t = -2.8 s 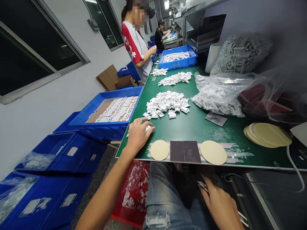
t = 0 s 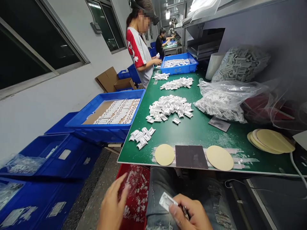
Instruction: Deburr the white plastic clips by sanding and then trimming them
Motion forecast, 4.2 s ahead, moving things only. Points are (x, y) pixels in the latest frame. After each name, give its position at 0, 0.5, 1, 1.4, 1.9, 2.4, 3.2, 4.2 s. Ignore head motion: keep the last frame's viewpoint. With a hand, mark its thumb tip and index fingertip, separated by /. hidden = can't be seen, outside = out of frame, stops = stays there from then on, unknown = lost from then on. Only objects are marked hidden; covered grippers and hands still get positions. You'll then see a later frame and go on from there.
metal trimming tool: hidden (194, 211) (187, 204) (188, 200) (190, 204) (200, 222) (191, 207) (191, 205)
white plastic clip: hidden (165, 192) (175, 199) (176, 201) (178, 200) (180, 196) (182, 203) (183, 201)
left hand: (127, 185)/(126, 176) (166, 183)/(163, 178) (178, 191)/(175, 186) (180, 194)/(179, 189) (183, 193)/(181, 189) (183, 189)/(180, 184) (181, 187)/(183, 194) (182, 184)/(184, 190)

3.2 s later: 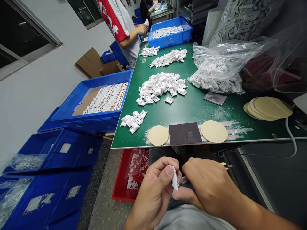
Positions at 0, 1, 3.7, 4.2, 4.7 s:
right hand: (177, 198)/(187, 184) (178, 190)/(190, 184) unknown

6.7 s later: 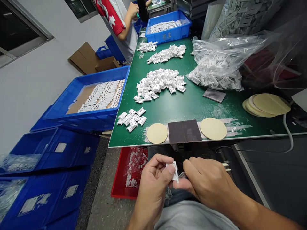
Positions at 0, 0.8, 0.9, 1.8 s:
metal trimming tool: (183, 175) (191, 171) (191, 180) (181, 179)
white plastic clip: (173, 172) (177, 174) (177, 179) (173, 185)
left hand: (174, 165)/(170, 162) (174, 168)/(176, 164) (173, 167)/(174, 167) (172, 168)/(174, 176)
right hand: (178, 187)/(190, 180) (179, 172)/(185, 190) (179, 179)/(185, 191) (174, 198)/(184, 183)

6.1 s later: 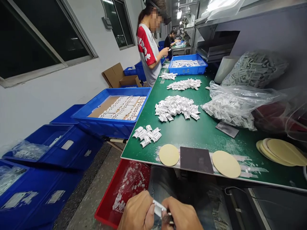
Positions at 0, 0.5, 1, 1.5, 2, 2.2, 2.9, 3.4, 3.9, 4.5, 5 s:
metal trimming tool: (170, 217) (189, 202) (196, 204) (195, 201) (195, 202) (196, 203) (205, 204) (198, 210) (197, 206) stops
white plastic clip: (159, 209) (172, 195) (176, 188) (183, 198) (184, 196) (185, 196) (186, 191) (187, 201) (190, 206) (190, 205) (190, 203)
left hand: (150, 202)/(150, 214) (139, 189)/(140, 177) (177, 182)/(176, 174) (189, 190)/(184, 187) (189, 188)/(184, 185) (190, 188)/(184, 185) (187, 186)/(185, 181) (185, 185)/(190, 193) (188, 188)/(193, 198) stops
right hand: (167, 213)/(163, 215) (176, 193)/(170, 202) (190, 215)/(191, 202) (188, 218)/(199, 206) (189, 211)/(200, 208) (190, 211)/(200, 211) (194, 200)/(193, 215) outside/(196, 212) (193, 222)/(198, 212) (195, 223)/(201, 216) (194, 219)/(200, 211)

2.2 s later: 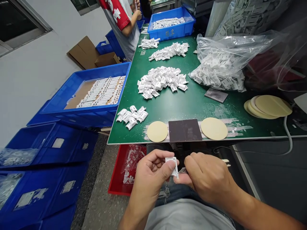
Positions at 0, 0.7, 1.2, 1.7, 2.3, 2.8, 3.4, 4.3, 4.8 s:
metal trimming tool: (184, 171) (192, 170) (185, 177) (183, 174) (185, 175) (185, 174) (185, 175) (199, 185) (201, 159)
white plastic clip: (172, 167) (174, 162) (173, 172) (175, 176) (177, 175) (177, 173) (176, 173) hidden hidden
left hand: (176, 159)/(172, 157) (174, 157)/(173, 153) (170, 158)/(176, 164) (173, 160)/(180, 167) (174, 160)/(182, 166) (174, 159)/(181, 166) (173, 159)/(180, 165) (148, 132)/(153, 132) (144, 101)/(146, 92)
right hand: (177, 179)/(189, 175) (180, 169)/(182, 181) (180, 199)/(184, 178) (178, 191)/(186, 177) (180, 191)/(189, 180) (179, 188)/(188, 176) (180, 186)/(189, 178) (193, 192)/(198, 192) (205, 160)/(199, 152)

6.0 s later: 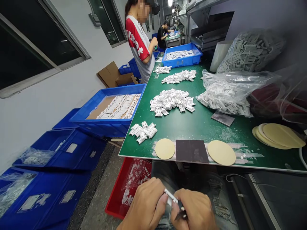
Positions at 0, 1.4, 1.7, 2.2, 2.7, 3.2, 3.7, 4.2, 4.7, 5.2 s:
metal trimming tool: (182, 213) (189, 199) (188, 199) (187, 193) (187, 195) (189, 205) (202, 199) (188, 199) stops
white plastic clip: (170, 197) (174, 188) (177, 192) (176, 192) (176, 190) (178, 189) (180, 198) (180, 199) (181, 198) (183, 197)
left hand: (165, 194)/(165, 204) (173, 180)/(173, 175) (177, 184)/(176, 180) (179, 183)/(176, 180) (179, 183)/(177, 179) (181, 180)/(178, 179) (179, 184)/(180, 185) (179, 179)/(180, 190) stops
right hand: (178, 202)/(175, 207) (184, 207)/(185, 200) (180, 212)/(192, 203) (180, 208)/(193, 199) (181, 206)/(195, 201) (184, 210)/(195, 209) (186, 197)/(193, 211) (182, 217)/(191, 205) (183, 215)/(192, 203) (186, 214)/(193, 204)

